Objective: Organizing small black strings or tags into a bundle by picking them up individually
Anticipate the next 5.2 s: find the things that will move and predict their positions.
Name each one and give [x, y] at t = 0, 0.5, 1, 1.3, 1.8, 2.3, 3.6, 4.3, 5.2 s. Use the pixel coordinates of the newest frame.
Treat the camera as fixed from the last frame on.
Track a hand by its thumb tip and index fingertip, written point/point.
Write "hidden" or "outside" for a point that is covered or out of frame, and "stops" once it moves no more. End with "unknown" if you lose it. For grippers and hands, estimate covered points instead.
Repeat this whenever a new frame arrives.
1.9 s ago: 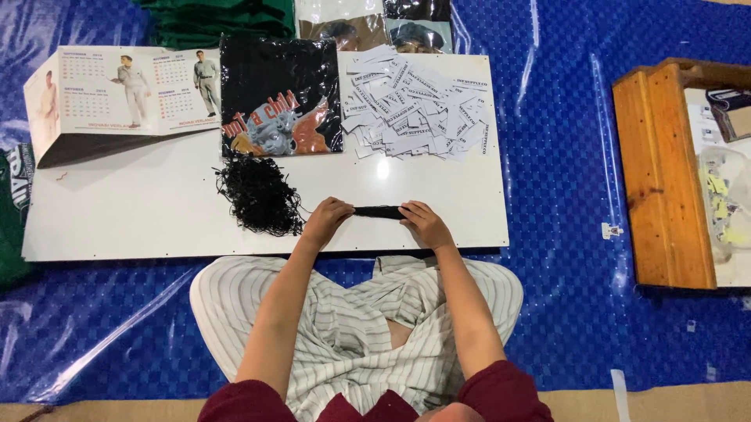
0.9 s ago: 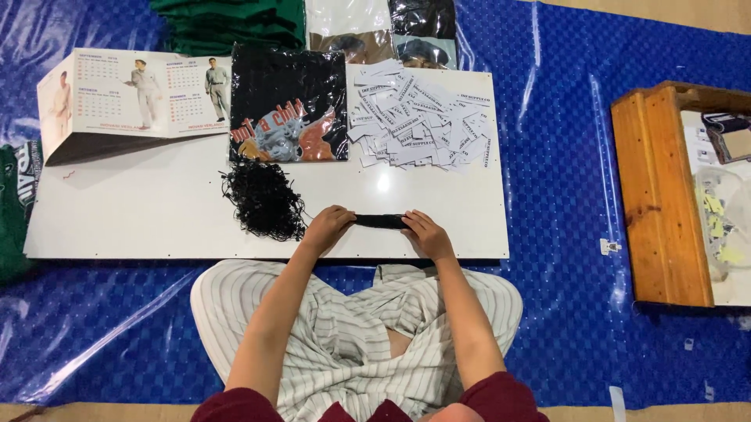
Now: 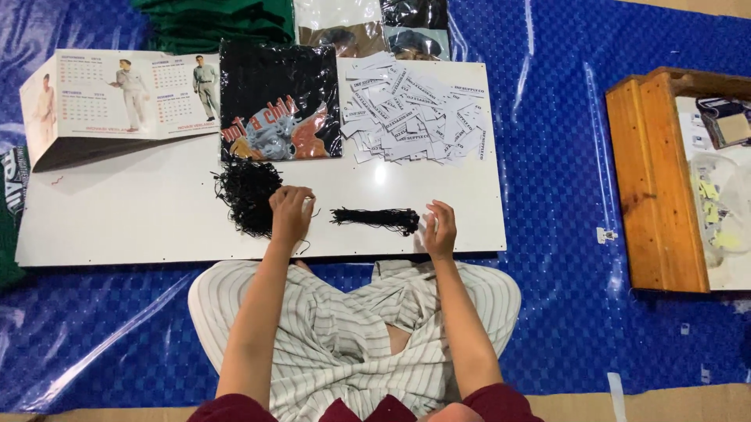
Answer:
single black string: [304, 229] [328, 229] [341, 247] [362, 258] [377, 226] [376, 223] hidden hidden hidden
left hand: [315, 200]/[311, 196] [361, 249]/[360, 248] [370, 265]/[369, 263] [366, 259]/[365, 256] [341, 225]/[342, 221] [340, 222]/[342, 217] [352, 233]/[348, 226] [314, 223]/[311, 223] [341, 258]/[343, 259]
right hand: [433, 213]/[427, 206] [388, 247]/[385, 241] [371, 263]/[369, 257] [379, 254]/[375, 254] [422, 224]/[420, 221] [415, 223]/[416, 221] [411, 246]/[404, 236] [409, 244]/[401, 236] [366, 259]/[365, 241]

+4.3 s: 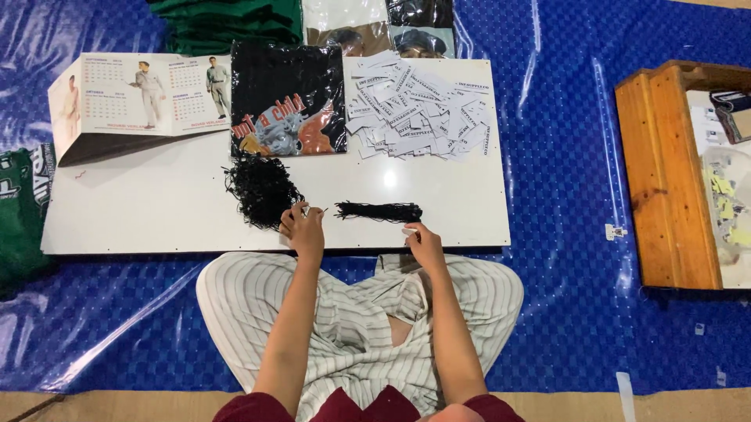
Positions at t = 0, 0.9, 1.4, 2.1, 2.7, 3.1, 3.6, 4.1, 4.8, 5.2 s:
single black string: hidden [325, 230] [339, 248] [376, 215] [380, 214] hidden hidden hidden hidden hidden
single black string: hidden hidden hidden hidden hidden hidden hidden [307, 197] [324, 225] [352, 242]
left hand: [320, 215]/[317, 215] [345, 248]/[348, 249] [338, 240]/[338, 234] [347, 208]/[342, 207] [349, 210]/[344, 208] [352, 209]/[345, 208] [346, 206]/[339, 203] [320, 202]/[314, 203] [348, 235]/[347, 234] [355, 235]/[355, 232]
right hand: [413, 235]/[405, 227] [369, 249]/[368, 231] [351, 259]/[348, 259] [412, 216]/[409, 213] [416, 208]/[415, 205] [418, 207]/[418, 201] [416, 206]/[419, 201] [420, 209]/[420, 203] [391, 228]/[389, 216] [367, 243]/[364, 239]

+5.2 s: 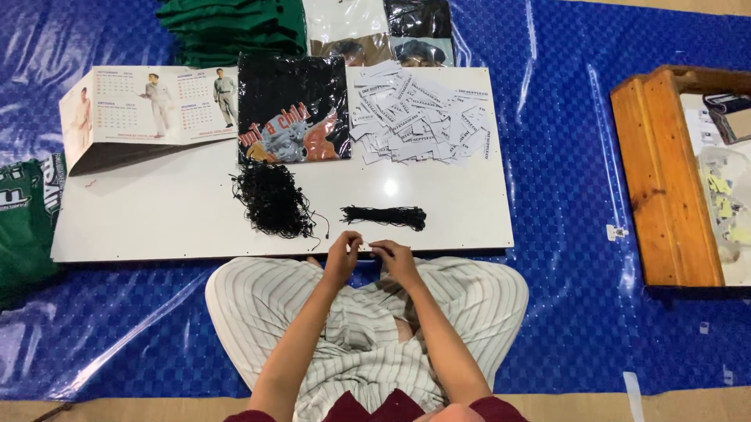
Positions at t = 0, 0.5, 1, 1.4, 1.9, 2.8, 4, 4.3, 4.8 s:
single black string: [357, 246] [374, 229] [381, 225] [381, 226] [392, 224] [385, 217] hidden hidden hidden
single black string: hidden hidden hidden hidden hidden hidden hidden [302, 211] [333, 229]
left hand: [359, 239]/[359, 237] [341, 227]/[342, 224] [343, 221]/[339, 225] [384, 238]/[381, 215] [372, 231]/[373, 228] [353, 217]/[351, 213] [305, 194]/[303, 194] [305, 197]/[305, 197] [366, 237]/[364, 234]
right hand: [371, 247]/[368, 243] [405, 230]/[405, 229] [419, 226]/[422, 225] [396, 228]/[395, 225] [423, 217]/[422, 214] [424, 215]/[425, 212] [430, 218]/[428, 213] [431, 220]/[430, 214] [386, 238]/[380, 230]

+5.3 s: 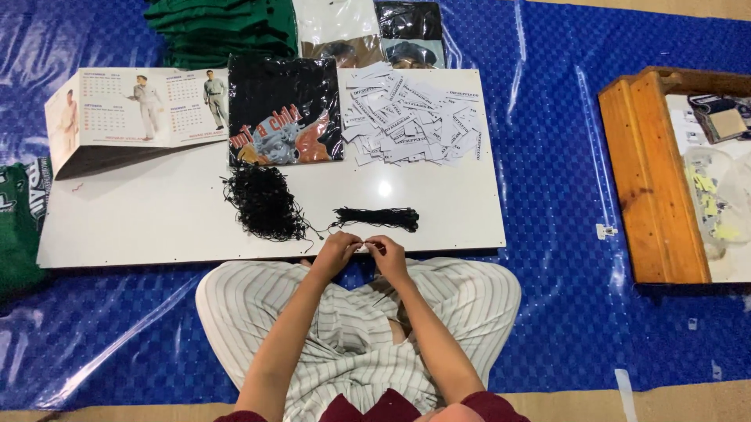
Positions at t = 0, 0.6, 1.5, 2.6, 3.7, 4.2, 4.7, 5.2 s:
single black string: [345, 238] [346, 238] [367, 226] [379, 222] [377, 217] hidden hidden hidden
left hand: [362, 244]/[361, 242] [362, 244]/[361, 239] [340, 227]/[339, 224] [343, 222]/[346, 218] [343, 220]/[339, 217] [346, 226]/[340, 224] [342, 226]/[337, 220] [332, 242]/[331, 235]
right hand: [367, 242]/[366, 240] [371, 245]/[371, 230] [396, 230]/[396, 230] [416, 223]/[417, 221] [418, 218]/[419, 212] [419, 240]/[406, 236] [422, 240]/[409, 233] [413, 241]/[399, 235]

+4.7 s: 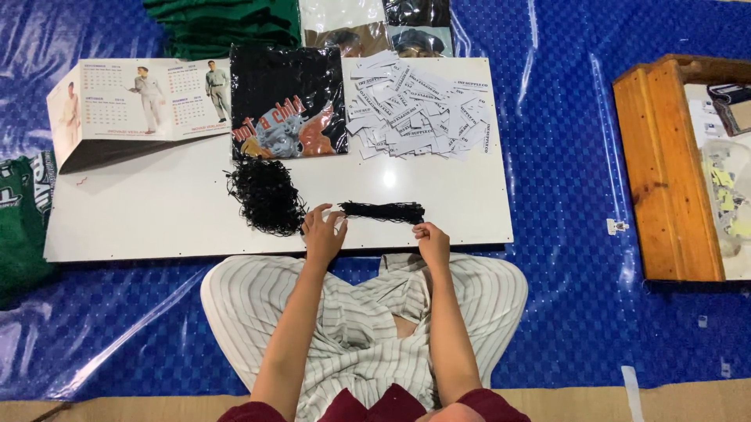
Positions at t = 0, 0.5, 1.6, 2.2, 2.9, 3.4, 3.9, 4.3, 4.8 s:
single black string: hidden [315, 226] [355, 243] [354, 242] [372, 236] [385, 217] [383, 212] [381, 214] hidden
left hand: [345, 223]/[340, 217] [336, 239]/[335, 231] [369, 246]/[366, 244] [365, 249]/[364, 247] [361, 240]/[358, 237] [351, 217]/[350, 214] [350, 212]/[345, 211] [348, 211]/[345, 210] [286, 193]/[291, 192]
right hand: [427, 237]/[414, 229] [418, 238]/[403, 232] [369, 247]/[366, 246] [363, 247]/[359, 239] [394, 232]/[395, 229] [428, 212]/[427, 207] [420, 211]/[422, 210] stops

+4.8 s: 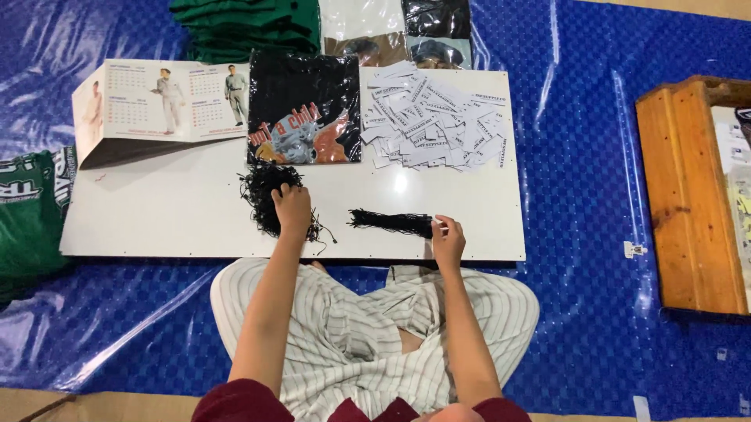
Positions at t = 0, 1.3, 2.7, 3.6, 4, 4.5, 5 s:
single black string: hidden [272, 215] [387, 231] [393, 221] hidden hidden hidden
left hand: [299, 197]/[304, 196] [264, 218]/[264, 213] [347, 232]/[353, 229] [356, 220]/[356, 215] [328, 223]/[327, 217] [313, 237]/[309, 232] [321, 234]/[315, 227]
right hand: [435, 220]/[437, 217] [349, 260]/[347, 252] [428, 235]/[424, 231] [435, 225]/[437, 221] [447, 230]/[448, 224] [444, 235]/[445, 229] [439, 238]/[441, 232]

